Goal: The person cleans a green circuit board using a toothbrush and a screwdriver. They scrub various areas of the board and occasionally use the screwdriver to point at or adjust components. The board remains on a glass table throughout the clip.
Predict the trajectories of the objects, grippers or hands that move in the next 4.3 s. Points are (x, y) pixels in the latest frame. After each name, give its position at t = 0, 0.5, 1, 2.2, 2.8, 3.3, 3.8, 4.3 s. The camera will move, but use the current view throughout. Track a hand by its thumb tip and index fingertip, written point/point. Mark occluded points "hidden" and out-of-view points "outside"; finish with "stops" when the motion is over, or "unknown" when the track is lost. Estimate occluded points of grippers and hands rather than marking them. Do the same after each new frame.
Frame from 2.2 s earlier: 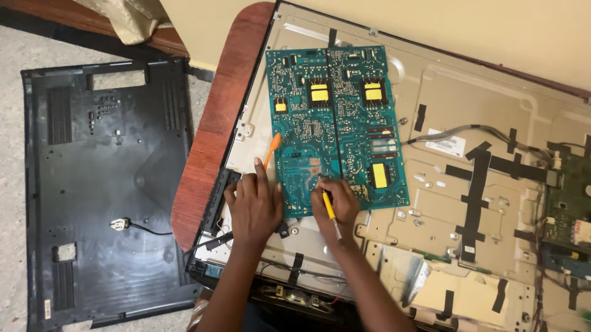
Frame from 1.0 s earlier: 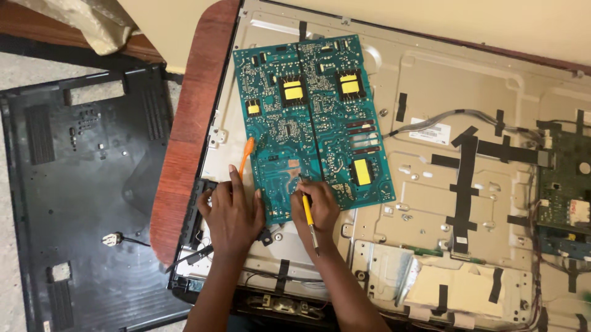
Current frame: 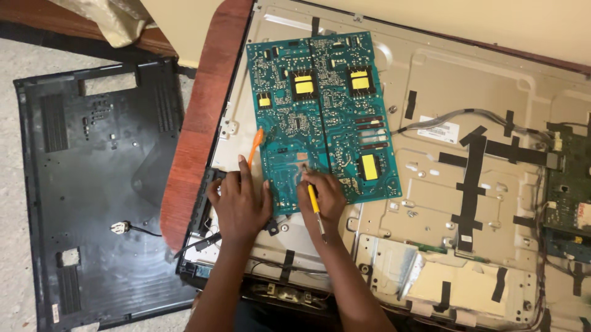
yellow-handled screwdriver: (314, 202) (304, 201) (298, 202) (332, 162) (331, 148) (328, 141) (323, 141) (324, 144)
right hand: (305, 181)/(307, 174) (292, 177)/(294, 172) (288, 179)/(289, 177) (298, 162)/(299, 157) (302, 160)/(304, 156) (297, 158)/(301, 153) (295, 159)/(299, 155) (292, 159)/(298, 156)

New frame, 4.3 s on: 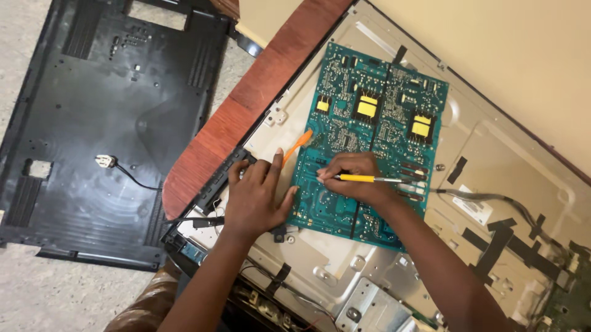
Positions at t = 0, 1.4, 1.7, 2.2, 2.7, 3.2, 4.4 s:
orange toothbrush: (291, 152) (279, 164) (300, 183) (303, 201) (313, 199) (332, 189) (317, 218)
yellow-handled screwdriver: (360, 179) outside outside (385, 290) outside outside (363, 324)
left hand: (290, 187)/(275, 148) (267, 198)/(263, 162) (282, 214)/(288, 180) (295, 230)/(293, 195) (295, 209)/(301, 191) (331, 203)/(325, 181) (299, 241)/(300, 222)
right hand: (320, 179)/(328, 178) outside outside (372, 269)/(378, 258) outside outside (354, 318)/(368, 304)

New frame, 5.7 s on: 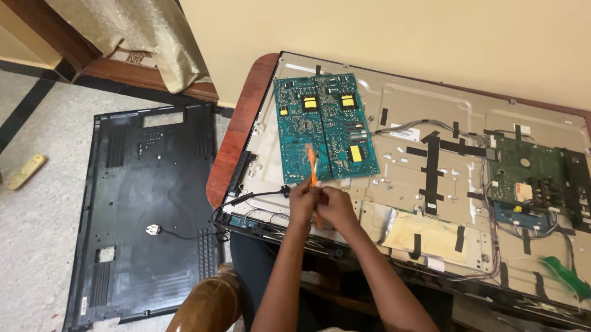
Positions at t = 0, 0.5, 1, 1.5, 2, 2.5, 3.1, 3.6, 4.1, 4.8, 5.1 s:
orange toothbrush: (314, 175) (320, 165) (318, 162) (318, 160) (318, 154) (319, 161) (325, 157) (327, 159) (324, 167) (322, 162) (313, 166)
yellow-handled screwdriver: (313, 183) (280, 169) (279, 161) stops
left hand: (316, 187)/(314, 175) (279, 175)/(265, 160) (277, 173)/(269, 153) stops
right hand: (317, 201)/(318, 195) (334, 188)/(326, 170) (322, 190)/(319, 169) (330, 184)/(321, 166) (332, 177)/(324, 163) (333, 183)/(322, 168) (342, 177)/(329, 163) (344, 172)/(331, 162) (341, 175)/(327, 168) (339, 175)/(325, 164) (327, 180)/(318, 165)

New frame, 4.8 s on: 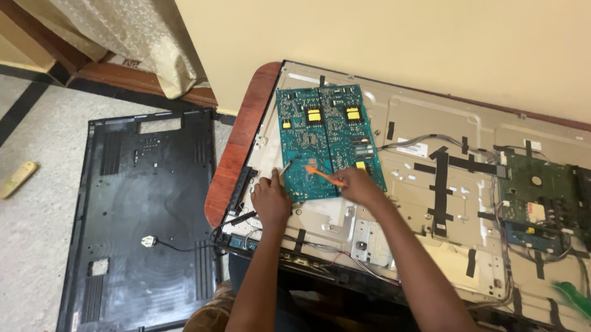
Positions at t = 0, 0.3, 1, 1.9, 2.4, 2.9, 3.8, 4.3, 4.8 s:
orange toothbrush: (326, 177) (316, 181) (310, 182) (319, 179) (327, 174) (320, 169) (312, 187) (307, 188) (316, 172)
yellow-handled screwdriver: (282, 173) (283, 174) (283, 174) (280, 173) (280, 173) (281, 172) (282, 173) (280, 170) (319, 185)
left hand: (279, 189)/(274, 170) (279, 188)/(274, 170) (279, 188)/(274, 170) (279, 190)/(274, 172) (278, 188)/(274, 173) (277, 188)/(273, 172) (278, 186)/(273, 171) (278, 182)/(273, 168) (314, 187)/(321, 189)
right hand: (344, 191)/(329, 179) (331, 197)/(322, 181) (313, 208)/(313, 187) (327, 199)/(321, 182) (334, 195)/(331, 179) (324, 190)/(320, 175) (327, 198)/(319, 183) (321, 208)/(314, 190) (330, 187)/(331, 187)

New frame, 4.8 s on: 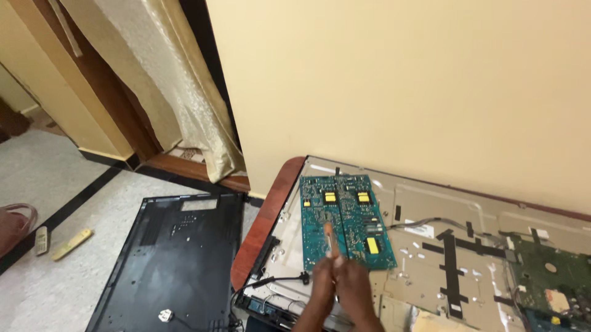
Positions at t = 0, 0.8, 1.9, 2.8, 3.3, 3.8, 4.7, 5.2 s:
orange toothbrush: (332, 245) (312, 244) (296, 234) (295, 233) (296, 232) stops
yellow-handled screwdriver: (334, 258) (355, 261) (343, 259) (345, 256) (344, 256) (342, 256) (343, 259) (351, 253)
left hand: (329, 259)/(336, 261) (323, 266)/(322, 248) (310, 258)/(295, 236) stops
right hand: (345, 261)/(347, 262) (351, 259)/(359, 249) (336, 255)/(335, 249) (336, 251)/(337, 248) (336, 251)/(336, 246) (334, 250)/(334, 245) (333, 252)/(333, 247) (332, 246)/(334, 241)

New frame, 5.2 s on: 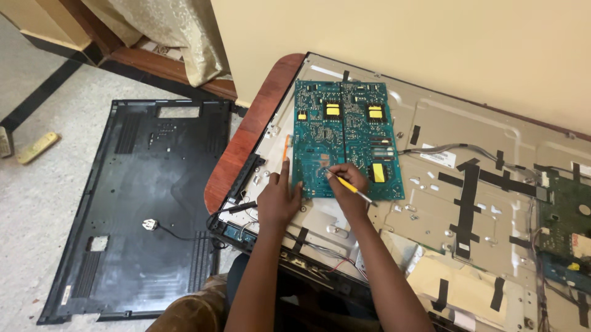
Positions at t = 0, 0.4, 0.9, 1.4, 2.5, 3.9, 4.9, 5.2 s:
yellow-handled screwdriver: (349, 185) (348, 175) stops

